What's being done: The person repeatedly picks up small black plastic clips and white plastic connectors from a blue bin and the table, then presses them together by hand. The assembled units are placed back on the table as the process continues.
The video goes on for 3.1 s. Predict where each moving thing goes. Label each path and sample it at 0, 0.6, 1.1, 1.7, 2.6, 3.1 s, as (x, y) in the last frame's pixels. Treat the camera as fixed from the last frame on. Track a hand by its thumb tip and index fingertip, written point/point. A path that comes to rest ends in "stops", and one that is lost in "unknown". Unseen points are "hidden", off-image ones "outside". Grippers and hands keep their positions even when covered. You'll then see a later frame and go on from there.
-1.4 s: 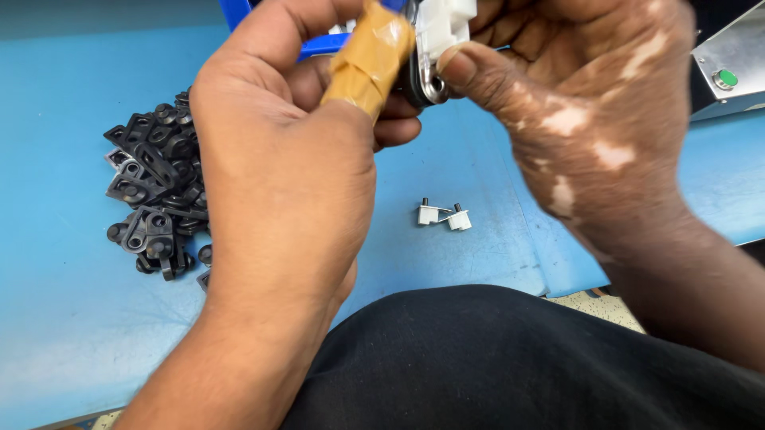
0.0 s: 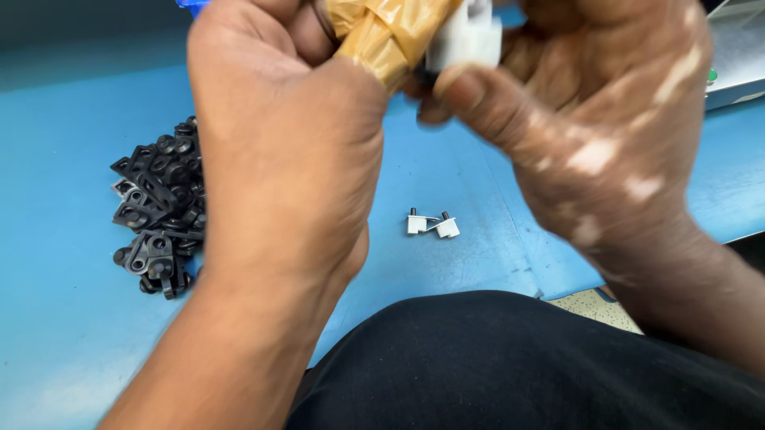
white plastic connector: (466, 38) (457, 64) hidden hidden hidden hidden
black plastic clip: hidden hidden hidden (331, 96) (374, 58) (384, 46)
white plastic connector: (446, 227) (446, 227) (446, 227) (417, 121) hidden (443, 37)
left hand: outside (374, 132)/(387, 27) (221, 215)/(240, 180) (315, 152)/(324, 120) (356, 57)/(403, 59) (345, 79)/(381, 62)
right hand: (470, 51)/(479, 14) (403, 105)/(441, 54) (437, 182)/(436, 149) (416, 158)/(409, 112) (443, 91)/(455, 44) (466, 39)/(474, 42)

